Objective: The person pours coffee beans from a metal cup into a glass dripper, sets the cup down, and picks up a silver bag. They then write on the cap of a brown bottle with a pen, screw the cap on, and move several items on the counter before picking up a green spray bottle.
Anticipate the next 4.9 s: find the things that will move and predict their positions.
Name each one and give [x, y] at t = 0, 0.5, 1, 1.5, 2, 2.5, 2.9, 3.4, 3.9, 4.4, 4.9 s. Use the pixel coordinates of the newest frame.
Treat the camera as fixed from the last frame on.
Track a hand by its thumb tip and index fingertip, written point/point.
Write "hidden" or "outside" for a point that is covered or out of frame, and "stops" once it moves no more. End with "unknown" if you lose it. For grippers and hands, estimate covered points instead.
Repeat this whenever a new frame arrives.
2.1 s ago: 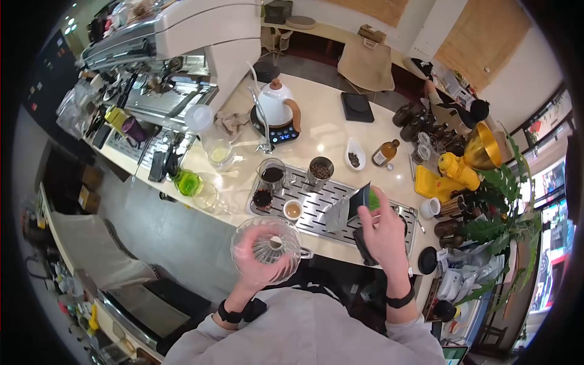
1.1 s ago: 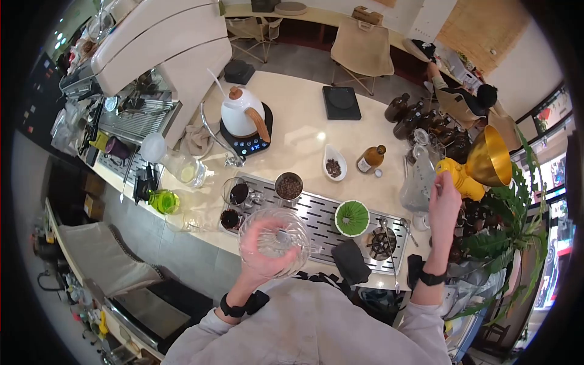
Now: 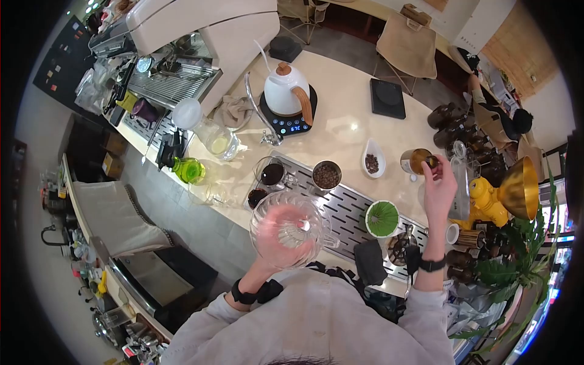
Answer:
clear ribbed glass dripper: [287, 229] [301, 233] [334, 228] [335, 228] stops
brown glass bottle with a label: [417, 162] [344, 230] hidden hidden hidden hidden hidden hidden hidden hidden hidden
stainless steel cup: [326, 177] [326, 177] [326, 177] [326, 177] [331, 174] [414, 200] [382, 230] [376, 228] stops
left hand: [314, 238]/[298, 211] [322, 244]/[312, 218] [342, 244]/[336, 218] stops
right hand: [424, 166]/[433, 159] [336, 237]/[343, 222] [330, 238]/[338, 222] [351, 198]/[359, 176] [324, 190]/[334, 159] [392, 214]/[416, 174] [377, 245]/[380, 205] [384, 236]/[364, 207] stops

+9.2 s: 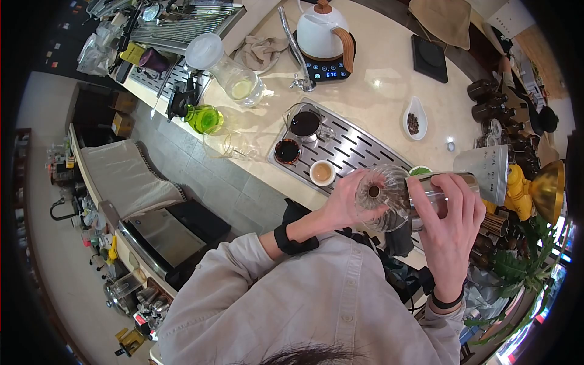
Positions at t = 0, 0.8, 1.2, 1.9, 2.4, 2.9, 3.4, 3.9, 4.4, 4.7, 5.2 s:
silver coffee bean bag: [484, 170] [484, 170] [484, 170] [484, 170] [484, 170] [510, 172] [497, 176] [500, 177] [503, 188] [533, 196] [498, 247]
stainless steel cup: [436, 200] [439, 196] [438, 194] [469, 149] [442, 152] stops
right hand: [431, 214]/[417, 183] [427, 213]/[412, 185] [424, 213]/[408, 189] [456, 161]/[480, 134] [432, 160]/[453, 142] [495, 170]/[508, 164] [495, 176]/[503, 174] [485, 197]/[496, 179] [486, 187]/[491, 183] [508, 197]/[516, 207] [469, 279]/[486, 284]

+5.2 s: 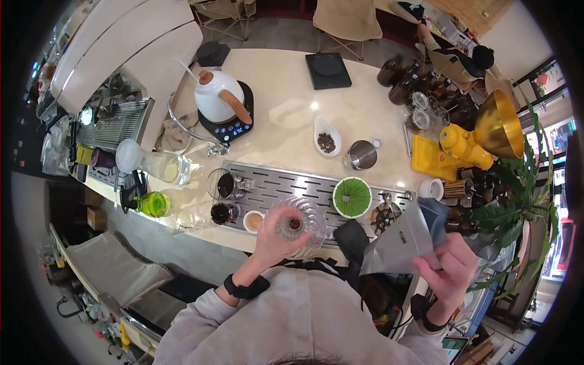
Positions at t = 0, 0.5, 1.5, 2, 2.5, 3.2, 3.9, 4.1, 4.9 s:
silver coffee bean bag: [406, 240] [371, 252] [366, 231] [410, 150] [408, 137] [412, 138] [412, 140] [391, 143] [352, 145]
right hand: [413, 272]/[440, 269] [363, 280]/[385, 285] [363, 256]/[374, 263] [422, 179]/[435, 183] [418, 164]/[426, 164] [398, 156]/[443, 149] [412, 165]/[434, 143] [410, 174]/[410, 140] [394, 167]/[375, 142]

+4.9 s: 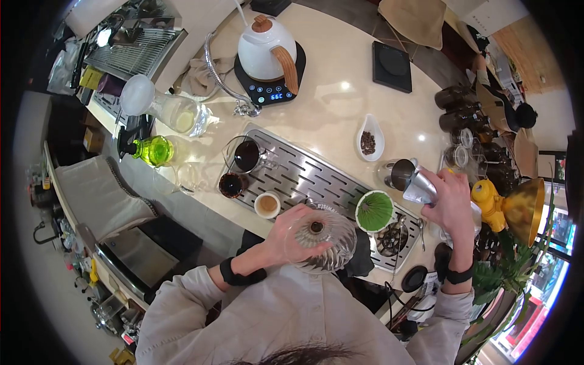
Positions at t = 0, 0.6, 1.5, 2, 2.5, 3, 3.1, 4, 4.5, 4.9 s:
silver coffee bean bag: [425, 190] [431, 188] [434, 197] [452, 192] [451, 194] [447, 201] stops
stainless steel cup: [398, 173] [398, 173] [398, 173] [398, 173] [398, 173] [398, 173] [398, 173] [430, 203] [395, 249] [379, 253]
right hand: [431, 205]/[425, 172] [430, 198]/[419, 169] [433, 214]/[439, 182] [441, 200]/[470, 189] [442, 196]/[474, 201] [445, 210]/[479, 224] [426, 221]/[461, 224] [406, 206]/[448, 194] [379, 255]/[418, 226] [377, 263]/[390, 238]

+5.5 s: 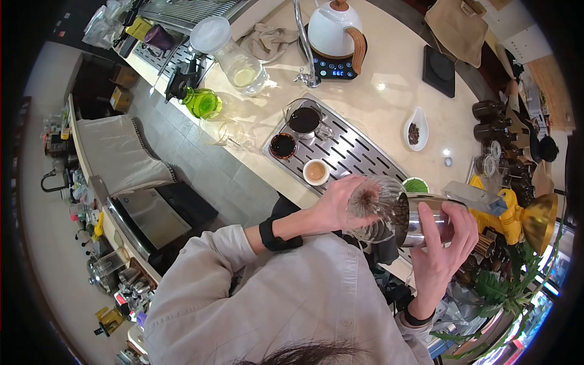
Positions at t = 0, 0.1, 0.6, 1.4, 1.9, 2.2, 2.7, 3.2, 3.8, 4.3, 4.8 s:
stainless steel cup: [429, 220] [429, 220] [432, 222] [433, 221] [433, 221] [434, 221] [432, 220] [436, 219] [431, 220] [432, 222] [459, 182]

